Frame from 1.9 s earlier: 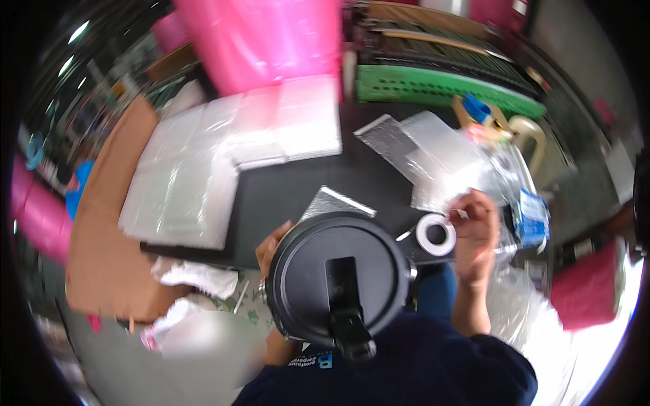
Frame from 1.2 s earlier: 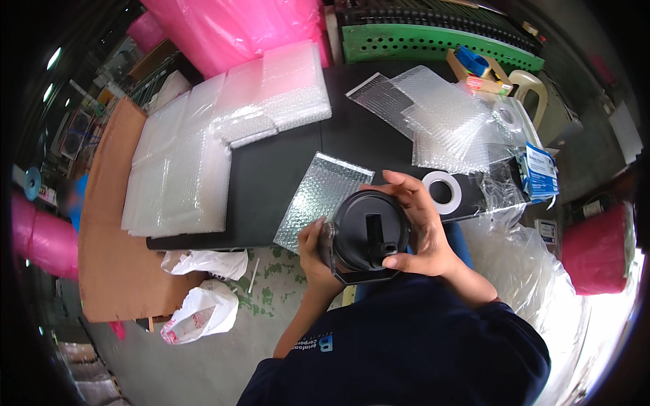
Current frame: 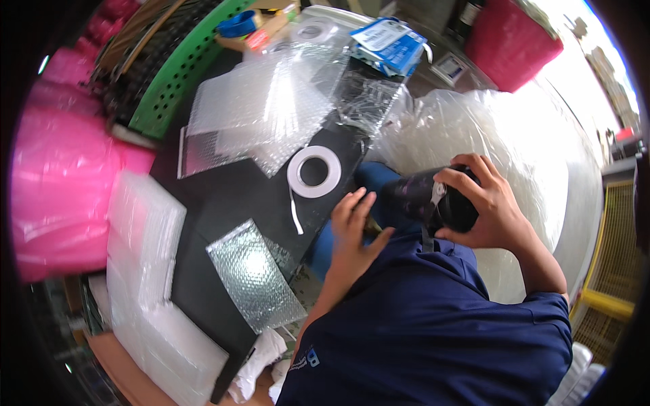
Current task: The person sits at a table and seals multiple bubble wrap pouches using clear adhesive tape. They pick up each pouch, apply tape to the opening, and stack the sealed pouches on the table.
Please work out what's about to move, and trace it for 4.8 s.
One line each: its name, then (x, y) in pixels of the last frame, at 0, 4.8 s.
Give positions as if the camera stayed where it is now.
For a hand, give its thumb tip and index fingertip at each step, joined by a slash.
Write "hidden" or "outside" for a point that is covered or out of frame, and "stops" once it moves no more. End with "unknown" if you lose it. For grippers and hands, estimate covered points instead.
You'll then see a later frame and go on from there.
right hand: (447, 228)/(439, 177) (360, 227)/(360, 227)

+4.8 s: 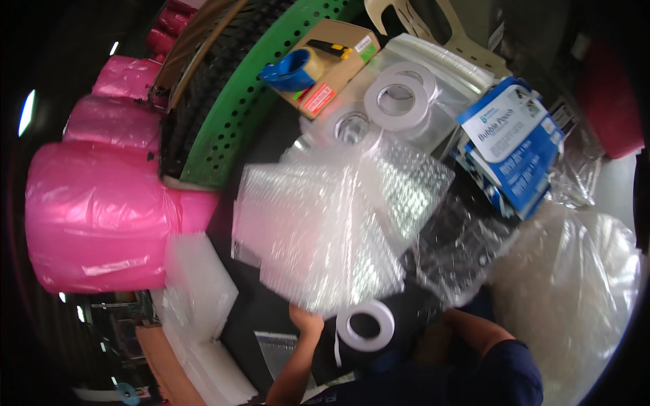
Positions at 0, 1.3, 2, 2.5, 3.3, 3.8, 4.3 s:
bubble wrap pouch: (279, 357) (299, 354) (293, 363) (294, 362) (283, 375) stops
fanned bunch of bubble pouches: hidden (316, 242) (316, 242) (316, 242) (316, 242) (316, 242) (312, 224)
bubble wrap pouch: hidden hidden (284, 193) (212, 118) (242, 182) (249, 76) (286, 193)
right hand: (424, 318)/(425, 315) (296, 331)/(287, 308) (299, 209)/(299, 194) (298, 184)/(321, 174) (282, 179)/(280, 170) (266, 45)/(349, 29) (313, 256)/(295, 214)

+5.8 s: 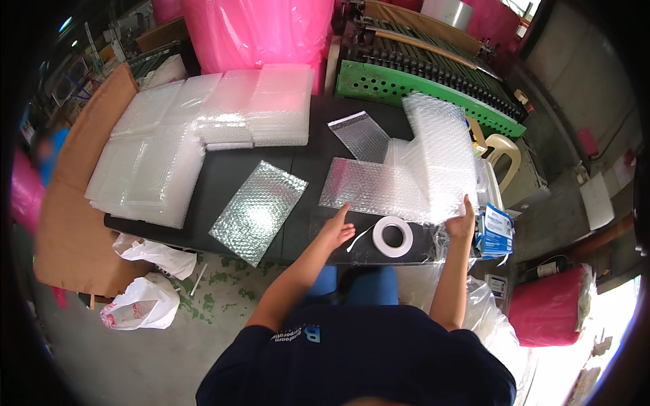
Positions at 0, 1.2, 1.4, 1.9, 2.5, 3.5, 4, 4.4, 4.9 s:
white tape roll: (392, 236) (392, 236) (392, 236) (392, 236) (392, 236) (389, 232) (388, 230) (399, 238) (396, 272)
bubble wrap pouch: (258, 211) (258, 211) (258, 211) (258, 211) (258, 211) (240, 210) (228, 207) stops
bubble wrap pouch: hidden hidden hidden (428, 195) (429, 203) (428, 187) (311, 212) (308, 232) (311, 233)
fanned bunch of bubble pouches: (421, 173) (226, 232) (222, 239) (206, 229) (376, 122) (414, 156) stops
small stack of bubble pouches: hidden (415, 172) (414, 176) (443, 118) (440, 150) hidden hidden hidden hidden
left hand: (345, 205)/(341, 215) (235, 270)/(216, 259) (228, 276)/(218, 266) (228, 262)/(205, 254) (345, 175)/(354, 138) (255, 240)/(251, 226) (314, 240)/(316, 225) (318, 261)/(318, 250) (352, 264)/(356, 262)
right hand: (465, 194)/(457, 188) (370, 218)/(371, 185) (373, 210)/(371, 187) (475, 138)/(478, 137) (448, 206)/(449, 214) (487, 201)/(487, 199) (387, 223)/(389, 205) (416, 236)/(411, 221) (409, 276)/(406, 263)

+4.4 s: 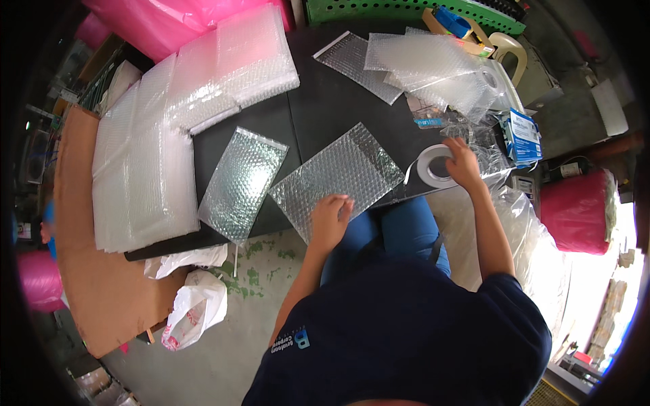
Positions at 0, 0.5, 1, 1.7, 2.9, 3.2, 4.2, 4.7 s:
white tape roll: (438, 166) (443, 207) (443, 212) (436, 218) hidden hidden hidden hidden
left hand: (356, 209)/(353, 197) (393, 204)/(396, 201) (374, 214)/(376, 208) (368, 156)/(365, 158) (366, 143)/(353, 130) (387, 183)/(366, 134) (391, 186)/(362, 134) (391, 185)/(361, 134)
right hand: (452, 159)/(444, 143) (457, 207)/(452, 194) (459, 214)/(454, 203) (435, 223)/(429, 202) (415, 200)/(412, 195) (413, 201)/(409, 190) (415, 200)/(412, 195) (414, 198)/(414, 199)

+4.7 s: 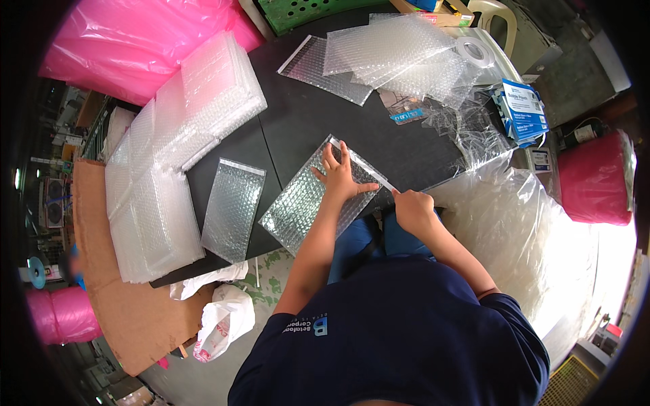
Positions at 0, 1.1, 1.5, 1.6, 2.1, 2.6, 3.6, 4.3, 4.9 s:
white tape roll: hidden (420, 158) (420, 158) (420, 158) (420, 158) (420, 158) (424, 166) (413, 202) (418, 228)
bubble wrap pouch: (320, 195) (318, 203) (317, 204) (317, 204) (309, 198) (241, 176) stops
bubble wrap pouch: hidden hidden hidden hidden hidden (379, 42) (327, 199) (322, 199) (331, 193)
left hand: (378, 190)/(339, 142) (365, 162)/(351, 156) (365, 162)/(351, 149) (365, 163)/(351, 149) (323, 220)/(334, 180) (308, 191)/(292, 170) (353, 222)/(339, 207) (377, 173)/(374, 171) (339, 137)/(331, 127)
right hand: (401, 202)/(402, 202) (372, 167)/(373, 161) (373, 161)/(372, 161) (375, 157)/(376, 157) (375, 148)/(365, 140) (404, 64)/(396, 55) (421, 150)/(405, 143) (425, 196)/(409, 181) (407, 208)/(398, 193)

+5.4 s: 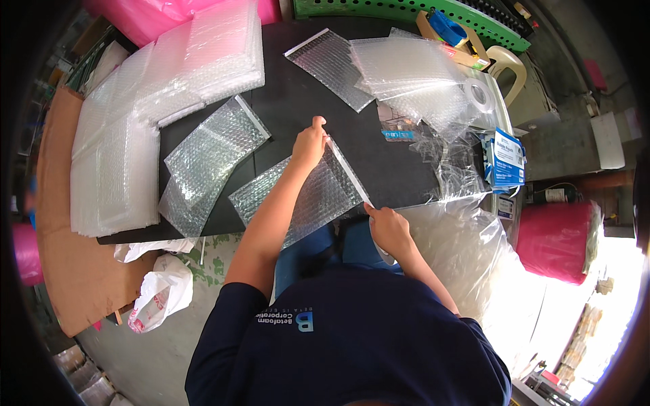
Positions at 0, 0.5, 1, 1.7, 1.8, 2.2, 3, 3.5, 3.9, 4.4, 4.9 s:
white tape roll: (384, 247) (385, 245) (386, 234) (402, 178) (402, 178) (402, 178) (402, 178) (401, 185) (396, 209) (395, 237) hidden
bubble wrap pouch: (304, 190) (304, 190) (295, 193) (288, 188) (290, 187) (283, 191) (226, 138) (230, 146) stops
bubble wrap pouch: hidden hidden hidden hidden hidden hidden (361, 99) (314, 200) (309, 198) (317, 203) (318, 204)
left hand: (327, 135)/(322, 122) (328, 137)/(327, 124) (360, 184)/(321, 140) (353, 172)/(343, 163) (353, 173)/(344, 163) (305, 230)/(312, 195) (293, 151)/(275, 148) (318, 207)/(311, 181) (367, 191)/(368, 200) (335, 144)/(336, 142) (339, 143)/(333, 133)
right hand: (374, 221)/(368, 205) (377, 218)/(368, 204) (375, 211)/(371, 198) (360, 175)/(362, 175) (365, 169)/(364, 169) (377, 169)/(370, 162) (332, 161)/(338, 159) (401, 171)/(388, 159) (411, 209)/(408, 196) (387, 225)/(384, 207) (388, 221)/(384, 206)

